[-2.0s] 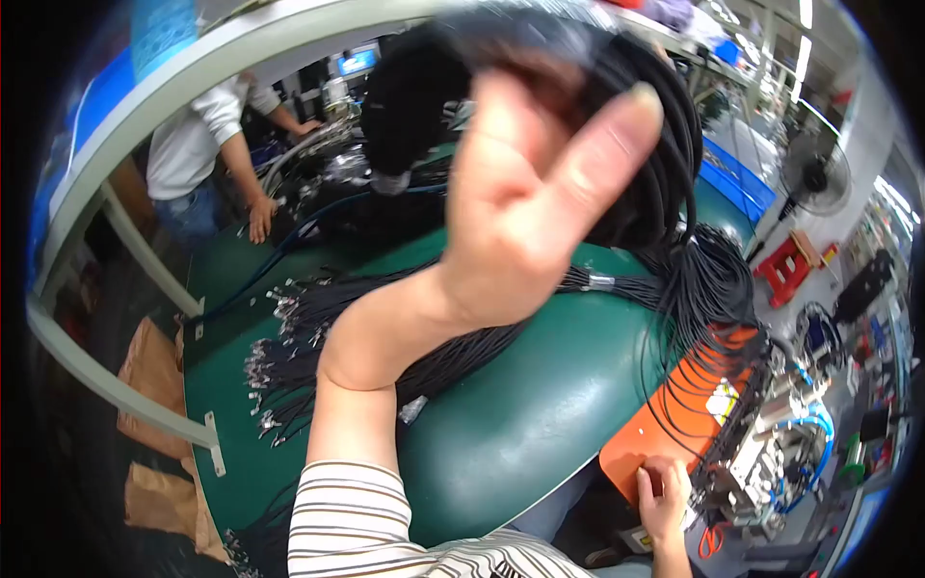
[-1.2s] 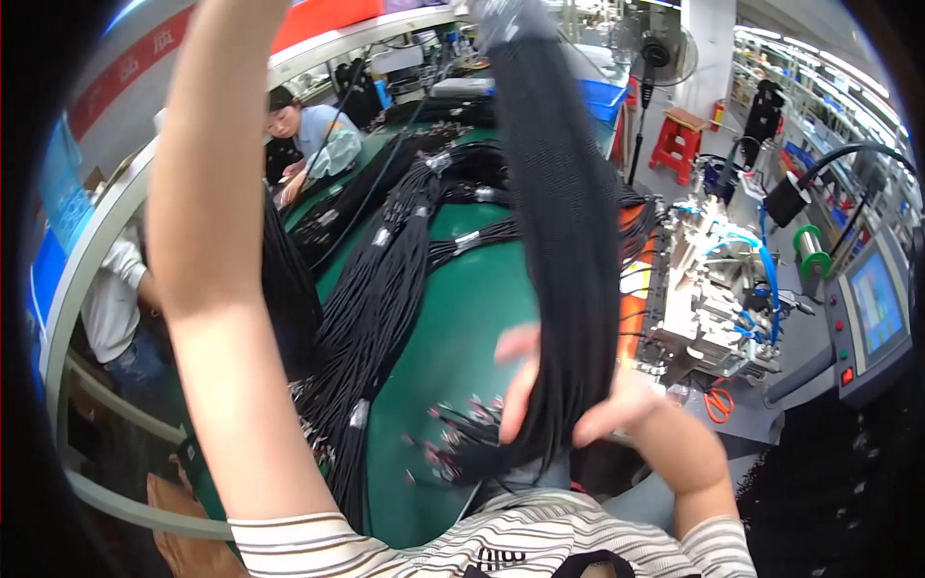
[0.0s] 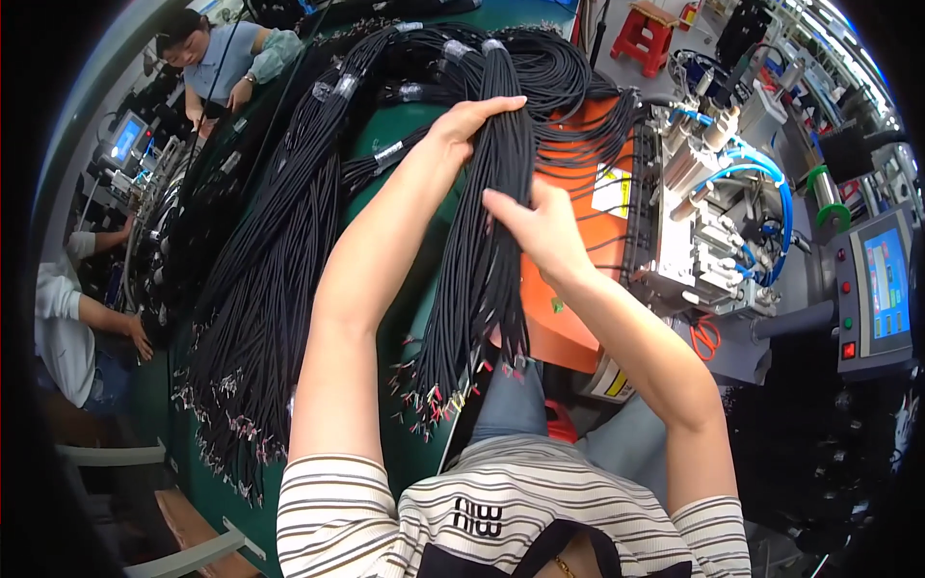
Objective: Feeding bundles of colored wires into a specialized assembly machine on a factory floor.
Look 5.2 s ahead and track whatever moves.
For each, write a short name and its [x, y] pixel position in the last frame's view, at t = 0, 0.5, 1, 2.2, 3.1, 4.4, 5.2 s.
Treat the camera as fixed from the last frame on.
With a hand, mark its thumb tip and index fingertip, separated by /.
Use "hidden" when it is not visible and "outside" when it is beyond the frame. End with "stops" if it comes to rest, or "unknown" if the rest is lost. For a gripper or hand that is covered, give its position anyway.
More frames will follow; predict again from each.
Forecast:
taped bundle of black cables with colored wire ends: [499, 166] [521, 188] [537, 192] [558, 201] [555, 194] [541, 199] [542, 195]
left hand: [524, 99]/[523, 113] [522, 105]/[516, 106] [568, 326]/[601, 308] [632, 334]/[643, 311] [626, 337]/[638, 316] [609, 353]/[640, 312] [623, 337]/[640, 318]
right hand: [493, 196]/[493, 201] [590, 369]/[566, 374] [598, 392]/[564, 394] [662, 322]/[657, 311] [659, 325]/[649, 310] [649, 331]/[653, 330] [650, 325]/[651, 322]

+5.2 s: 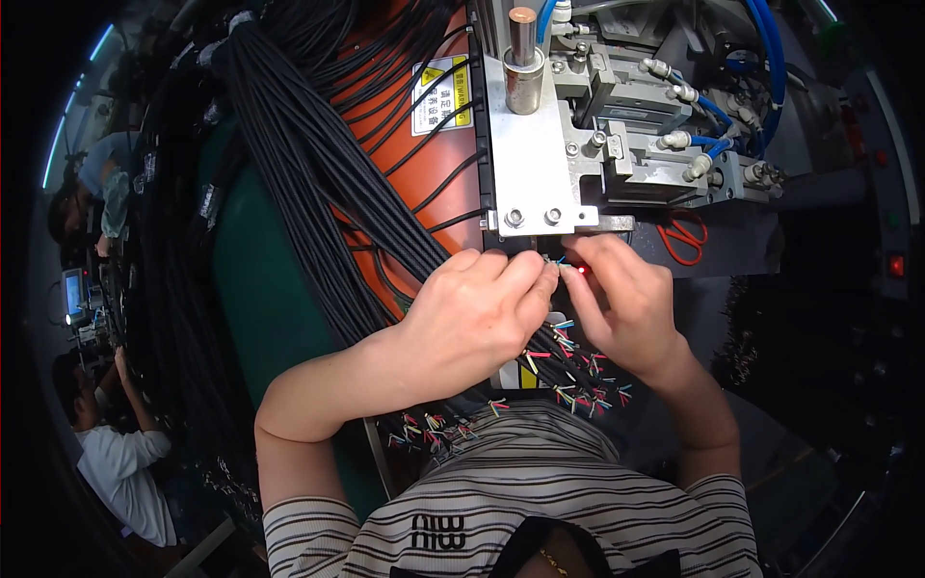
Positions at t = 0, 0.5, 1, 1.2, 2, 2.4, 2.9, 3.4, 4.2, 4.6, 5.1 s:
left hand: [522, 307]/[543, 271] [470, 305]/[485, 269] [513, 325]/[518, 285] [526, 325]/[526, 278] [517, 312]/[521, 287] [512, 327]/[517, 300] [514, 333]/[538, 268] [512, 313]/[543, 272] [521, 314]/[553, 267] [489, 309]/[510, 268] [472, 324]/[490, 282]
right hand: [570, 267]/[569, 264] [569, 275]/[570, 263] [563, 295]/[540, 264] [573, 271]/[544, 267] [565, 281]/[542, 267] [559, 288]/[540, 283] [569, 275]/[577, 277] [566, 273]/[569, 268] [569, 270]/[572, 263] [564, 271]/[567, 264] [552, 316]/[538, 280]

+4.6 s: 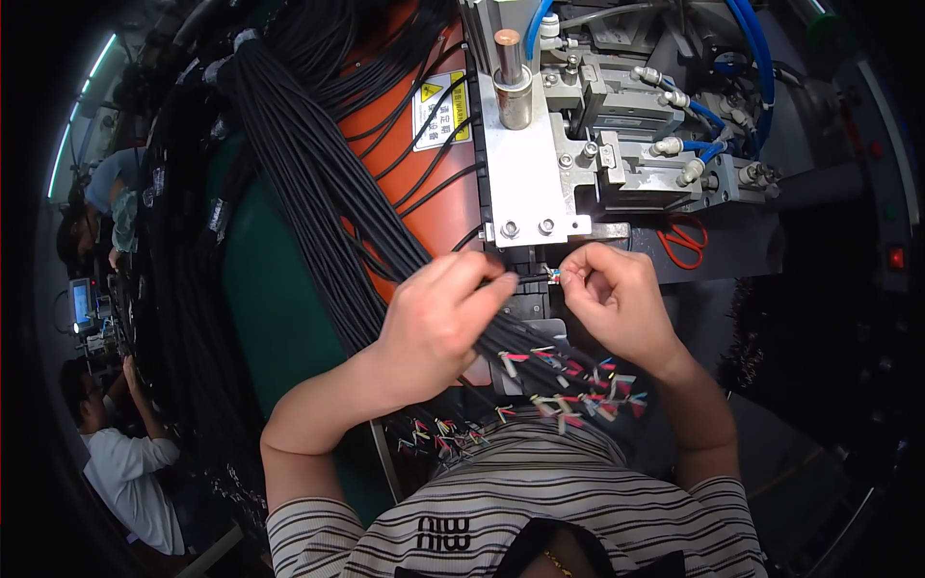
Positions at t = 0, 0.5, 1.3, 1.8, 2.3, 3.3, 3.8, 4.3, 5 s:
left hand: [490, 316]/[510, 276] [475, 331]/[491, 290] [511, 314]/[531, 274] [524, 317]/[539, 284] [531, 316]/[528, 287] [507, 344]/[521, 300] [516, 318]/[540, 277] [523, 318]/[538, 286] [462, 311]/[482, 272]
right hand: [564, 278]/[567, 271] [552, 322]/[536, 287] [573, 265]/[550, 264] [563, 290]/[553, 268] [564, 289]/[542, 268] [554, 301]/[543, 284] [567, 282]/[571, 279] [569, 274]/[570, 271] [579, 293]/[569, 275]

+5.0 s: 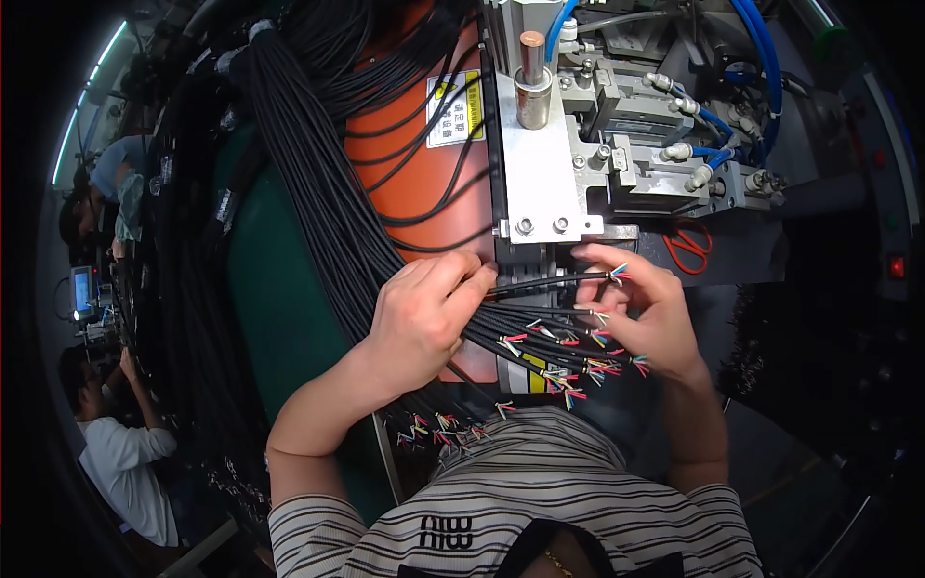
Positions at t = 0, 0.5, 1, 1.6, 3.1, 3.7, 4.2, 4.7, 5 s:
left hand: [471, 309]/[493, 270] [500, 345]/[524, 287] [536, 324]/[543, 285] [533, 332]/[538, 303] [522, 318]/[547, 274] [528, 315]/[550, 273] [461, 316]/[497, 273] [498, 339]/[529, 284] [519, 311]/[533, 277]
right hand: [588, 294]/[578, 276] [596, 270]/[562, 269] [568, 286]/[558, 278] [575, 293]/[560, 286] [576, 284]/[577, 276] [575, 275]/[577, 270] [566, 284]/[575, 265] [546, 306]/[544, 289] [559, 306]/[556, 269]

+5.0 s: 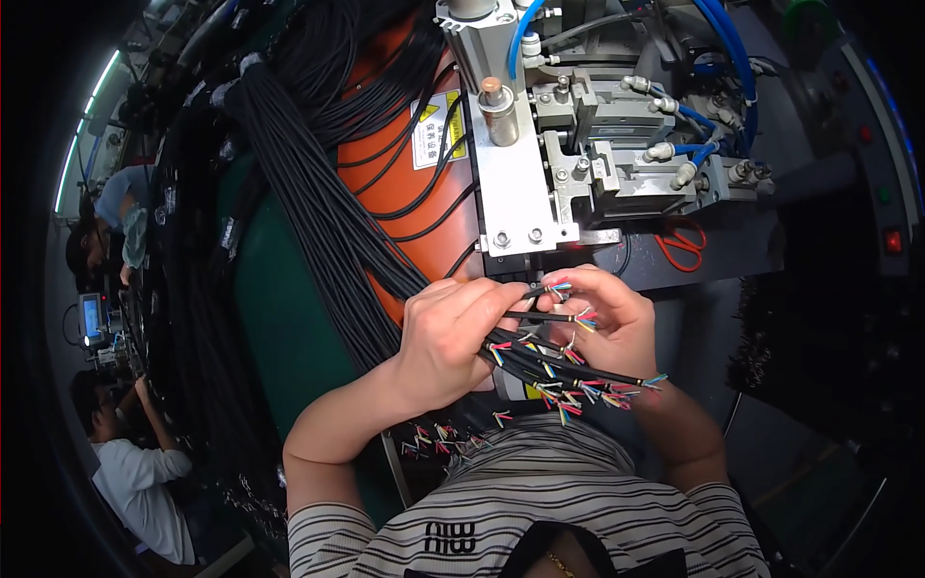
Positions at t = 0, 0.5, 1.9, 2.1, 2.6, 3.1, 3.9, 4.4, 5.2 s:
left hand: [512, 321]/[523, 288] [527, 346]/[525, 296] [538, 330]/[526, 314] [539, 325]/[521, 312] [535, 324]/[522, 315] [517, 336]/[543, 287] [516, 324]/[537, 287] [472, 329]/[492, 296] [525, 320]/[529, 291]
right hand: [550, 314]/[545, 279] [553, 307]/[546, 291] [565, 295]/[561, 282] [559, 298]/[559, 281] [557, 301]/[558, 286] [567, 289]/[570, 281] [566, 280]/[566, 274] [540, 340]/[530, 302] [561, 296]/[546, 274]

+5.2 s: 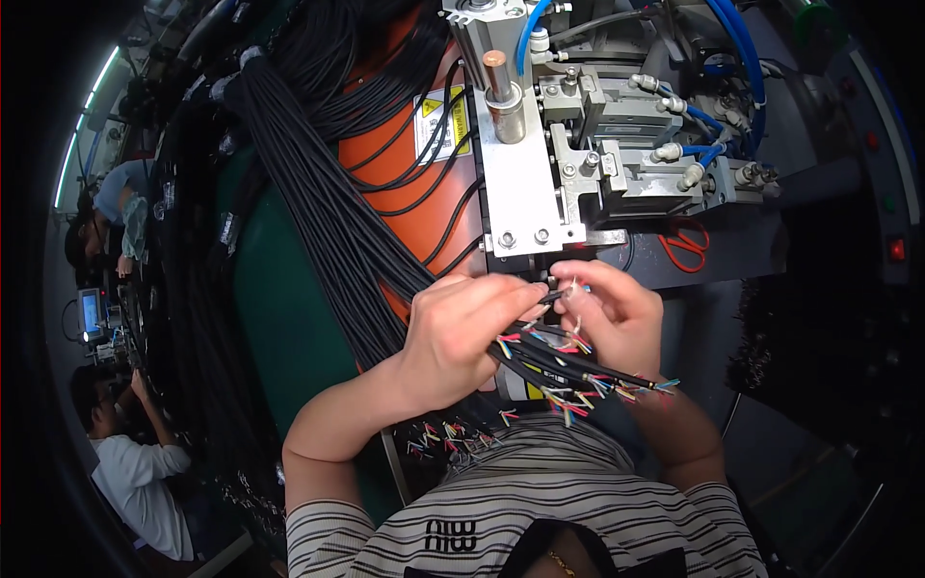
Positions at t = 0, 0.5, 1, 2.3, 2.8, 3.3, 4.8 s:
left hand: [526, 321]/[531, 292] [511, 333]/[538, 291] [536, 321]/[536, 295] [514, 325]/[537, 282] [525, 332]/[550, 289] [519, 329]/[541, 287] [532, 346]/[534, 301]
right hand: [563, 297]/[548, 275] [568, 295]/[550, 289] [553, 310]/[545, 269] [569, 291]/[571, 287] [572, 289]/[573, 282] [567, 278]/[570, 277] [554, 294]/[546, 272]

